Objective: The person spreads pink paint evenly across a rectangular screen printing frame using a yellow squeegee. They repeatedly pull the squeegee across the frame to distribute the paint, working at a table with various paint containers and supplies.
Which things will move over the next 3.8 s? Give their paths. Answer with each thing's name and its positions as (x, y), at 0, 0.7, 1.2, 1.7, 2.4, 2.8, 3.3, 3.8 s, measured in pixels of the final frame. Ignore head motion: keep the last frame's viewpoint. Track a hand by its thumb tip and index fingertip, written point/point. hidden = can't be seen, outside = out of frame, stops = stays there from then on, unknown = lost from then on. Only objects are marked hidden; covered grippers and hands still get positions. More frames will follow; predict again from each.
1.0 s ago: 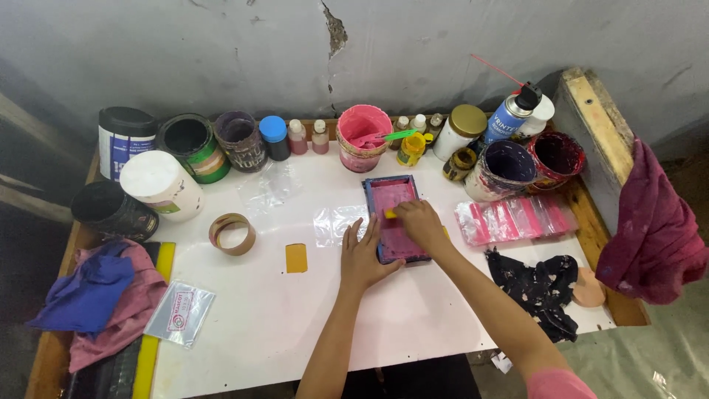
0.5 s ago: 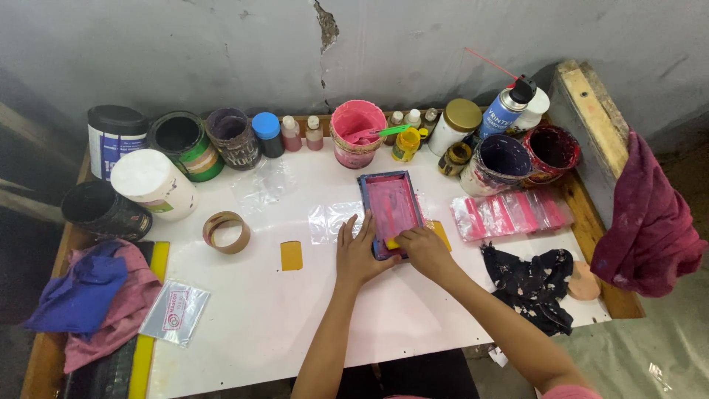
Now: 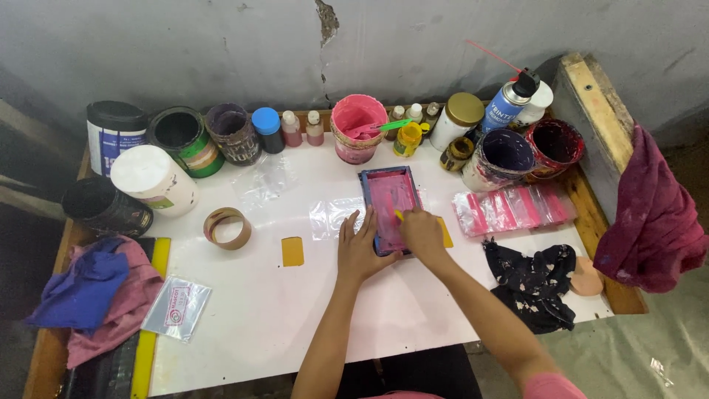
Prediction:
small yellow squeegee: (401, 217) (386, 212) (387, 202) (385, 193) (383, 197) (391, 223) (389, 196) (380, 203)
left hand: (401, 256)/(376, 212) (399, 258)/(376, 211) (402, 258)/(376, 213) (402, 254)/(376, 210) (370, 206)/(366, 185) stops
right hand: (406, 225)/(408, 222) (390, 217)/(391, 215) (388, 208)/(390, 207) (387, 196)/(387, 193) (386, 201)/(385, 198) (400, 225)/(394, 223) (395, 198)/(391, 196) (385, 202)/(383, 203)

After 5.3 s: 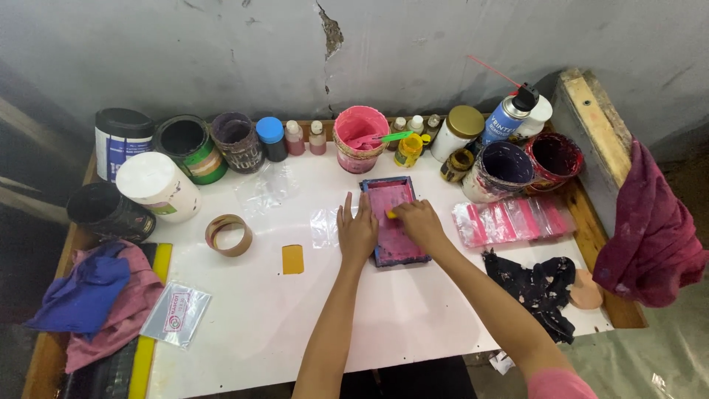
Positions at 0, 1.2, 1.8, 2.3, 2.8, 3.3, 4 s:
small yellow squeegee: (393, 214) (387, 210) (391, 193) (388, 189) (384, 194) (392, 237) (393, 192)
right hand: (400, 214)/(393, 213) (386, 213)/(393, 218) (385, 194)/(393, 200) (389, 194)/(389, 194) (387, 192)/(385, 194) (399, 238)/(390, 237) (401, 195)/(393, 195)

